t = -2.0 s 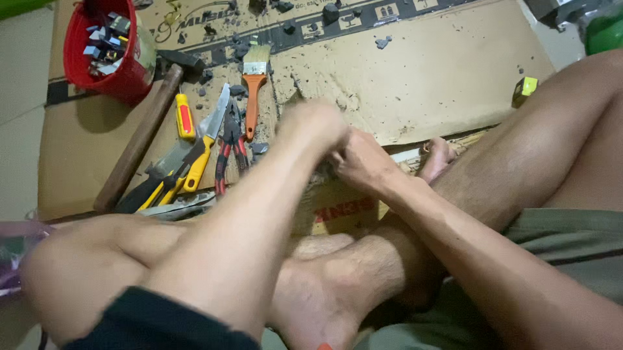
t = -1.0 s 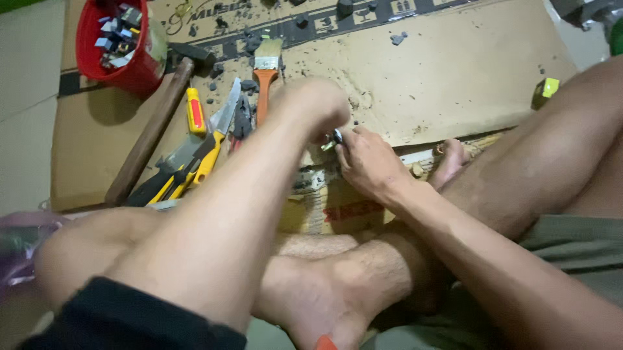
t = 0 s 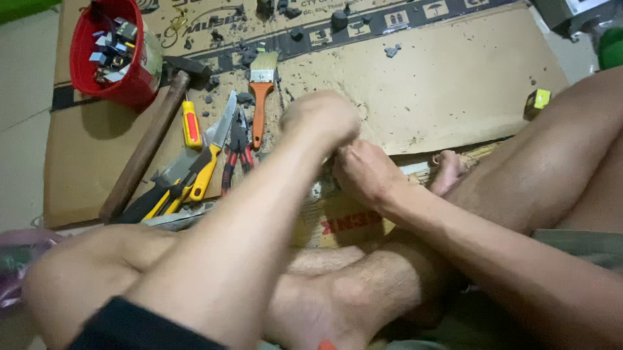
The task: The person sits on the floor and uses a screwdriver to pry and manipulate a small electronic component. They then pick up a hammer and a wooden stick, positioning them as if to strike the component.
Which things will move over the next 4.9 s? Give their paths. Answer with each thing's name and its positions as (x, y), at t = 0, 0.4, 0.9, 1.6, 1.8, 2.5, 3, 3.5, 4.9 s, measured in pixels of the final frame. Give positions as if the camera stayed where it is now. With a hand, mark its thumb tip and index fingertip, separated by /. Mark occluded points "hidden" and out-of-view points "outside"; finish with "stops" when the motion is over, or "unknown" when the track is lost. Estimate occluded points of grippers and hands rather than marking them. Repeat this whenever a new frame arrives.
green circuit board: (310, 120) (307, 121) (304, 122) (314, 122) (311, 119) (304, 126) (318, 114) (331, 114) hidden
small yellow-green transformer: hidden hidden hidden (323, 151) (322, 152) (316, 155) (320, 136) (331, 130) hidden
thin screwdriver: hidden hidden hidden hidden hidden (300, 161) (297, 169) (326, 163) hidden
left hand: (346, 135)/(337, 134) (325, 142)/(323, 149) (311, 162)/(317, 170) (310, 170)/(319, 168) (315, 154)/(316, 159) (301, 168)/(309, 161) (293, 181)/(299, 165) (323, 177)/(328, 174) (333, 133)/(329, 135)
right hand: (337, 164)/(340, 172) (336, 157)/(337, 165) (337, 154)/(340, 162) (345, 148)/(341, 157) (338, 156)/(341, 163) (340, 145)/(342, 159) (345, 136)/(339, 147) (351, 140)/(349, 145) (340, 154)/(341, 152)

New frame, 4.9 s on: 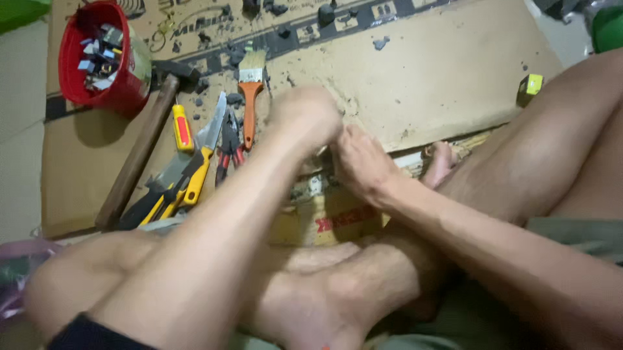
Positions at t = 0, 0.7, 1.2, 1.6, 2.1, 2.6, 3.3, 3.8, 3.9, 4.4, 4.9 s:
green circuit board: hidden (294, 112) (295, 112) (296, 109) (333, 94) (331, 101) stops
small yellow-green transformer: hidden hidden hidden hidden (314, 152) (309, 152) (305, 170) (304, 164) stops
thin screwdriver: hidden hidden hidden hidden (302, 146) (274, 165) (287, 189) (288, 183) (288, 183) (291, 177) (292, 172)
left hand: (323, 130)/(320, 132) (311, 150)/(312, 156) (314, 145)/(311, 150) (301, 153)/(308, 158) (294, 156)/(304, 161) (273, 175)/(277, 171) (284, 201)/(294, 190) (282, 200)/(290, 183) (284, 198)/(291, 182) (283, 200)/(293, 182) (291, 202)/(298, 187)
right hand: (332, 150)/(334, 149) (329, 144)/(332, 139) (327, 142)/(333, 145) (320, 129)/(330, 141) (356, 103)/(362, 126) (323, 169)/(324, 146) (305, 178)/(317, 159) (303, 172)/(324, 159) stops

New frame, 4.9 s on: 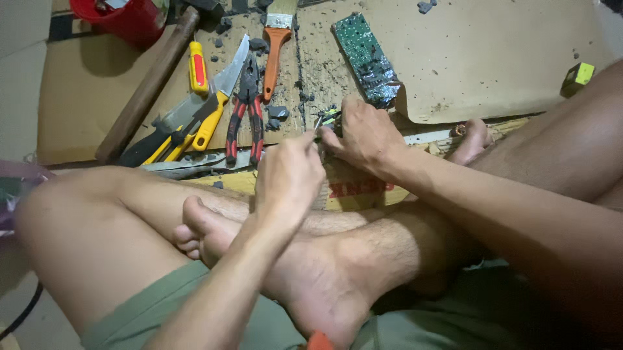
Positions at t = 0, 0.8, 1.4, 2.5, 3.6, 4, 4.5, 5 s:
thin screwdriver: (316, 128) (320, 124) (314, 135) hidden (320, 127) (309, 142) (313, 122) (315, 122)
left hand: (311, 159)/(319, 146) (312, 148)/(319, 136) (312, 143)/(318, 134) (324, 138)/(318, 144) (309, 151)/(318, 142) (303, 158)/(313, 160) (302, 129)/(309, 143) (300, 128)/(314, 134)
right hand: (323, 128)/(348, 124) (323, 127)/(349, 121) (330, 129)/(347, 114) (330, 127)/(342, 117) (333, 132)/(340, 113) (331, 129)/(336, 106) stops

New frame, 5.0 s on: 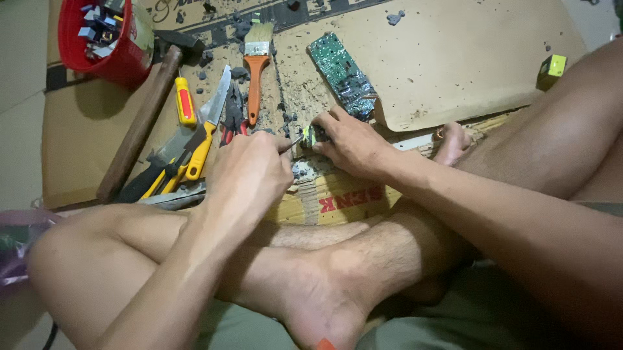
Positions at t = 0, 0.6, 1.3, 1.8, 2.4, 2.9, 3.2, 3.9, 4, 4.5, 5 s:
thin screwdriver: (293, 144) (296, 143) (299, 143) (290, 154) (282, 154) (275, 153) (286, 155) hidden hidden hidden (290, 144)
left hand: (278, 152)/(294, 155) (288, 174)/(295, 173) (296, 166)/(290, 152) (293, 170)/(295, 154) (286, 164)/(287, 156) (276, 172)/(278, 165) (281, 166)/(290, 163) (285, 174)/(290, 175) (292, 174)/(296, 179) (300, 170)/(300, 170) (284, 156)/(293, 162)
right hand: (315, 146)/(315, 126) (312, 146)/(314, 125) (306, 145)/(320, 129) (310, 145)/(320, 129) (309, 136)/(322, 128) (332, 133)/(322, 117) (315, 150)/(316, 117) (312, 151)/(318, 131) (314, 151)/(320, 130) (318, 148)/(323, 131) (311, 153)/(319, 131)

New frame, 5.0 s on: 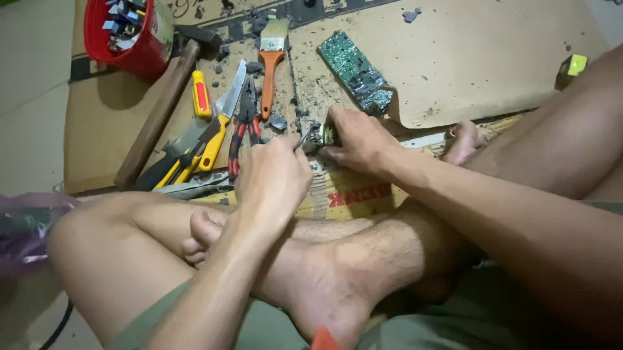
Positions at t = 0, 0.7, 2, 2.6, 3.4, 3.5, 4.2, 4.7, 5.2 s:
small yellow-green transformer: (322, 135) hidden (321, 132) (293, 123) (288, 120) (297, 124) (320, 143) (316, 136) (313, 122)
thin screwdriver: (302, 141) (305, 151) (303, 145) (297, 145) (279, 159) (281, 159) (291, 158) (303, 156) (301, 155)
left hand: (296, 152)/(305, 159) (298, 175)/(306, 170) (296, 173)/(303, 165) (292, 167)/(296, 153) (278, 174)/(285, 169) (279, 171)/(287, 162) (289, 166)/(294, 156) (296, 165)/(304, 160) (297, 166)/(303, 160)
right hand: (323, 151)/(331, 129) (314, 128)/(319, 125) (328, 99)/(330, 118) (333, 105)/(334, 100) (297, 135)/(293, 102) (299, 142)/(312, 110) (331, 155)/(334, 131) (326, 142)/(330, 123) (316, 122)/(325, 133)

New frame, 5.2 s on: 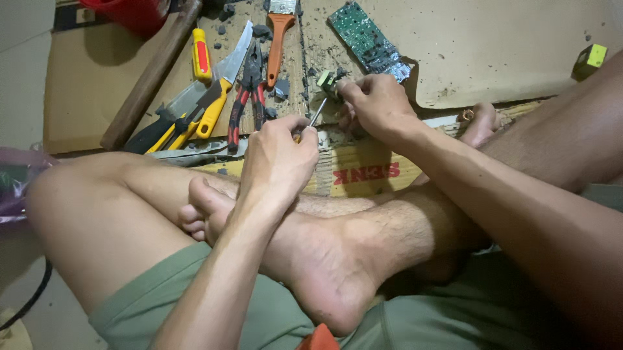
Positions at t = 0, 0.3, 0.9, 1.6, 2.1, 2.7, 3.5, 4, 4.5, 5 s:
thin screwdriver: (312, 120) (313, 120) (319, 101) (330, 87) (330, 89) (329, 91) (329, 94) (290, 108) (299, 107) (305, 110)
left hand: (308, 129)/(313, 127) (307, 129)/(313, 127) (308, 108)/(317, 101) (321, 102)/(335, 115) (321, 103)/(328, 110) (327, 114)/(332, 110) (313, 106)/(322, 108) (283, 112)/(290, 103) (292, 113)/(298, 109) (296, 119)/(303, 118)
right hand: (329, 88)/(336, 103) (343, 90)/(345, 112) (340, 96)/(344, 82) (338, 100)/(340, 85) (339, 101)/(340, 86) (338, 100)/(338, 82) (336, 102)/(338, 85) (345, 95)/(344, 71) (332, 94)/(340, 66) (348, 105)/(345, 80)

